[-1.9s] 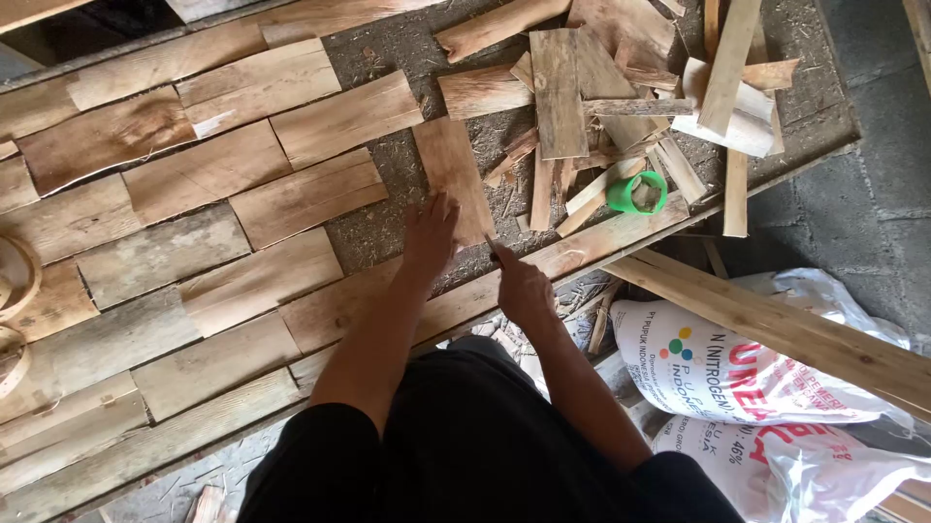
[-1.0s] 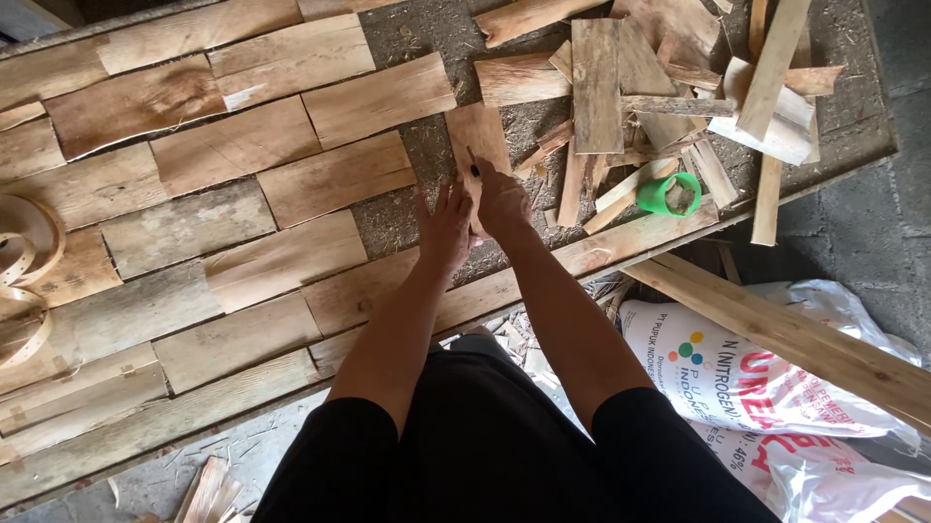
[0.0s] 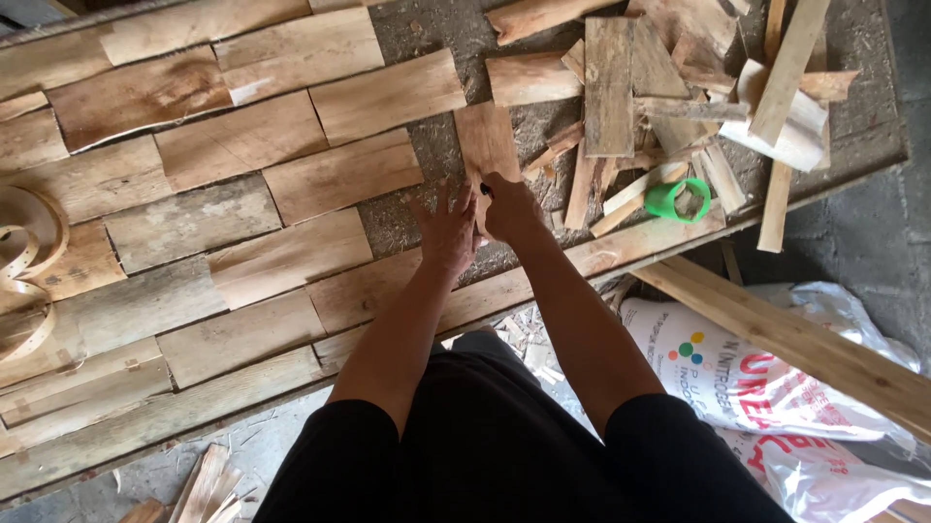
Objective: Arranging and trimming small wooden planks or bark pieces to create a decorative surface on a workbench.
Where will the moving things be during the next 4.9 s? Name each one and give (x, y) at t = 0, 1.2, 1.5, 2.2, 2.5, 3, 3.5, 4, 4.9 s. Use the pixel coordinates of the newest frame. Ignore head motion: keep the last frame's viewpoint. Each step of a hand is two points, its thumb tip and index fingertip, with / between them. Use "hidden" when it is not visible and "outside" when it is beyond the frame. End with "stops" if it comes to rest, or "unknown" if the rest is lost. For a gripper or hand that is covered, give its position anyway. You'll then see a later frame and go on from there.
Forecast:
red utility knife: (492, 199) (513, 285) (515, 264) (489, 190) (488, 189) (491, 198) (507, 268) (521, 278) (511, 189)
left hand: (481, 240)/(473, 192) (479, 244)/(474, 201) (481, 247)/(472, 202) (479, 247)/(473, 199) (482, 249)/(473, 198) (483, 244)/(475, 197) (482, 245)/(473, 204) (482, 245)/(473, 205) (495, 238)/(493, 187)
right hand: (495, 208)/(485, 183) (516, 298)/(506, 270) (517, 264)/(511, 250) (495, 196)/(491, 170) (495, 200)/(488, 170) (496, 207)/(485, 183) (512, 278)/(500, 253) (520, 283)/(516, 261) (511, 190)/(508, 169)

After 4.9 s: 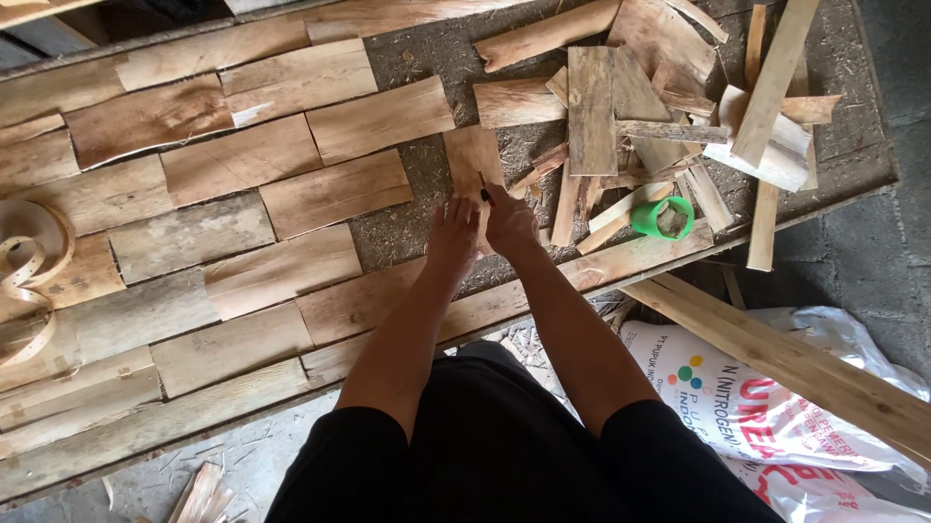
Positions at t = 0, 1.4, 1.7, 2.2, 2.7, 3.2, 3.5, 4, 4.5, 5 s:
reddish-brown rectangular bark piece: (477, 186) (480, 186) (483, 192) (488, 189) (491, 188) (489, 189) (495, 188) (496, 188) (447, 216) (431, 224)
red utility knife: (490, 205) (502, 256) (513, 266) (564, 203) stops
left hand: (477, 253)/(474, 203) (481, 245)/(477, 207) (474, 244)/(476, 208) (479, 248)/(475, 208) (480, 248)/(475, 211) (473, 249)/(476, 215) (453, 278)/(444, 253) (405, 310)/(376, 283) (399, 316)/(372, 284) (400, 317)/(378, 283)
right hand: (490, 207)/(488, 186) (508, 259)/(501, 239) (517, 271)/(512, 248) (563, 217)/(560, 175) (530, 234)/(516, 208) (518, 231)/(510, 196) (472, 226)/(507, 177) (484, 240)/(503, 181) (494, 239)/(464, 195) (473, 240)/(422, 202)

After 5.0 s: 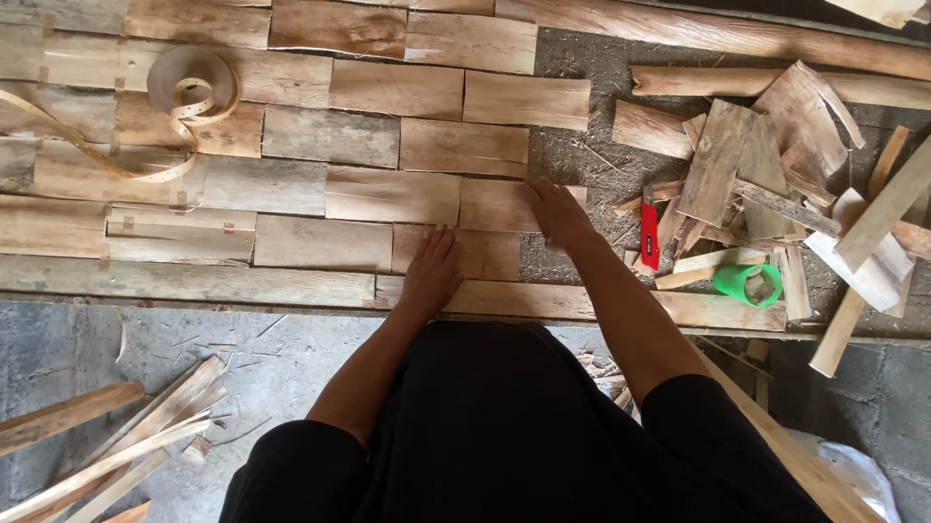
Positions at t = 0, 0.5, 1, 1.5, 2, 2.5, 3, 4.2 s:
mottled grey-brown bark plank: (714, 161) (714, 161) (714, 161) (714, 161) (714, 161) (714, 161) (714, 161) (733, 168)
left hand: (463, 276)/(458, 238) (463, 276)/(457, 238) (479, 279)/(475, 237) (480, 280)/(475, 234) (490, 271)/(491, 231) (505, 263)/(502, 221) (498, 261)/(500, 219) (566, 325)/(571, 278)
right hand: (553, 236)/(524, 183) (549, 234)/(522, 182) (552, 241)/(576, 187) (553, 239)/(576, 190) (548, 242)/(542, 204) (543, 245)/(532, 213) (540, 245)/(531, 210) (679, 223)/(708, 193)

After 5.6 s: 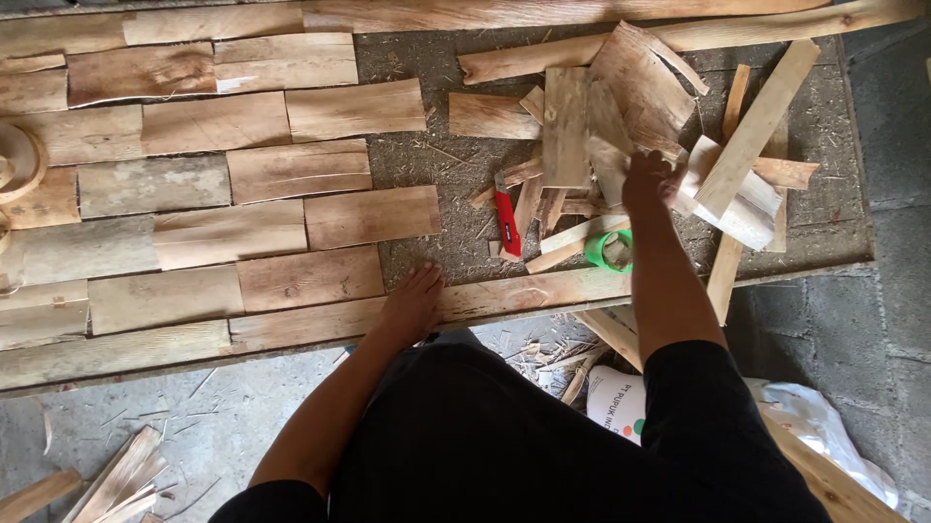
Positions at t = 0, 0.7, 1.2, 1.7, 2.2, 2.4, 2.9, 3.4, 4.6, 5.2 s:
red utility knife: (506, 221) (506, 221) (506, 221) (506, 221) (506, 221) (508, 209) (541, 181) stops
grey-beige rectangular bark piece: (611, 138) (620, 145) (611, 131) (419, 277) (345, 274) (315, 264) (300, 262) (312, 263) (458, 247) (459, 203)
narrow grey bark strip: (673, 171) (687, 136) (694, 143) (685, 164) stops
short reddish grained bark piece: (493, 116) (493, 116) (493, 116) (493, 116) (493, 116) (493, 116) (502, 83) stops
left hand: (440, 318)/(442, 278) (439, 318)/(441, 283) (442, 303)/(439, 266) (363, 276)/(362, 264) (287, 295)/(282, 285) (255, 294)/(253, 290) (242, 302)/(240, 293) (255, 300)/(254, 293) (379, 306)/(373, 301) (438, 293)/(436, 274)
right hand: (635, 171)/(639, 161) (651, 177)/(661, 173) (664, 194)/(654, 191) (483, 279)/(490, 265) (506, 276)/(482, 248) (507, 263)/(492, 247) (533, 222)/(531, 208) (499, 220)/(505, 192) (511, 249)/(515, 245) (471, 253)/(474, 247)

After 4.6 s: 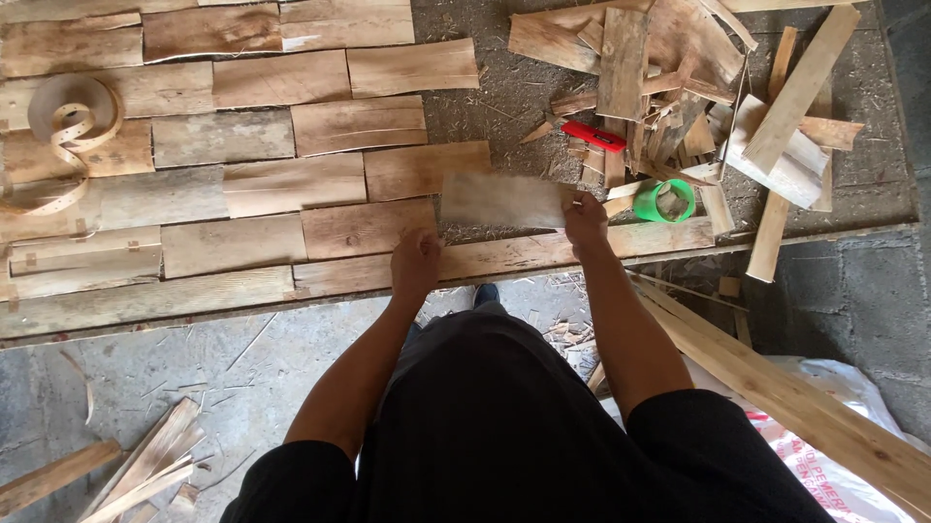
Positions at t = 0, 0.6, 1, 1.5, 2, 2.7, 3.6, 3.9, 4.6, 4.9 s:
red utility knife: (592, 135) (592, 135) (592, 135) (592, 135) (592, 135) (592, 135) (582, 140) (563, 140) (526, 122) (524, 121)
grey-beige rectangular bark piece: (508, 200) (512, 154) (515, 155) (516, 153) (519, 153) (513, 152) (511, 146) (509, 149) stops
left hand: (440, 242)/(433, 238) (495, 234)/(492, 217) (499, 237)/(501, 221) (515, 238)/(519, 215) (517, 237)/(515, 214) (516, 226)/(515, 204) (508, 207)/(513, 189) stops
right hand: (562, 199)/(565, 195) (519, 208)/(521, 203) (549, 198)/(552, 199) (557, 158)/(546, 133) (555, 158)/(562, 146) (631, 130)/(644, 133) (589, 153)/(597, 136) (565, 157)/(575, 149) (531, 149)/(534, 103) (529, 145)/(533, 103)

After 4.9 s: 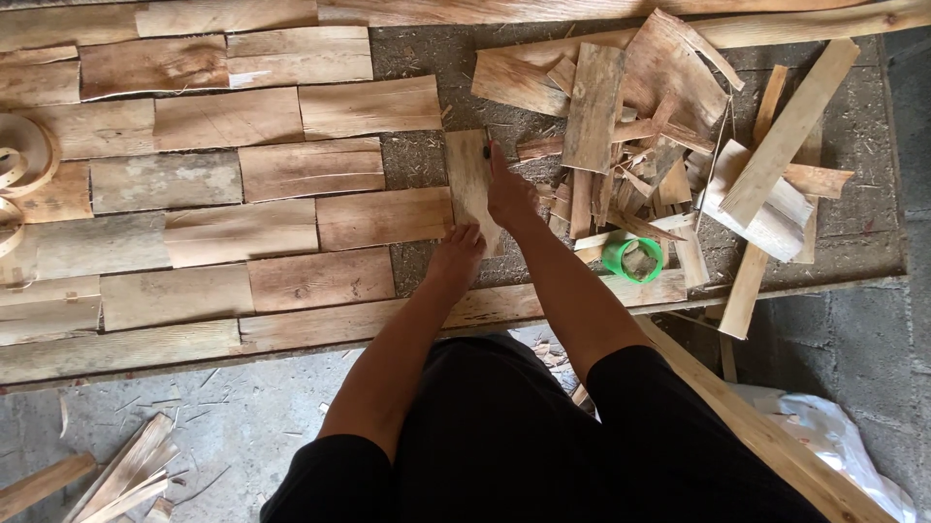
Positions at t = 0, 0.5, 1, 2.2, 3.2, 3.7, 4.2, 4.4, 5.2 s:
red utility knife: (490, 163) (489, 162) (485, 161) (492, 190) (490, 178) (489, 178) (491, 189) (491, 193) (492, 213)
right hand: (496, 188)/(500, 142) (497, 187)/(501, 140) (495, 189)/(495, 138) (497, 222)/(501, 169) (492, 200)/(502, 156) (491, 196)/(500, 153) (498, 216)/(501, 166) (499, 224)/(501, 171) (500, 246)/(502, 191)

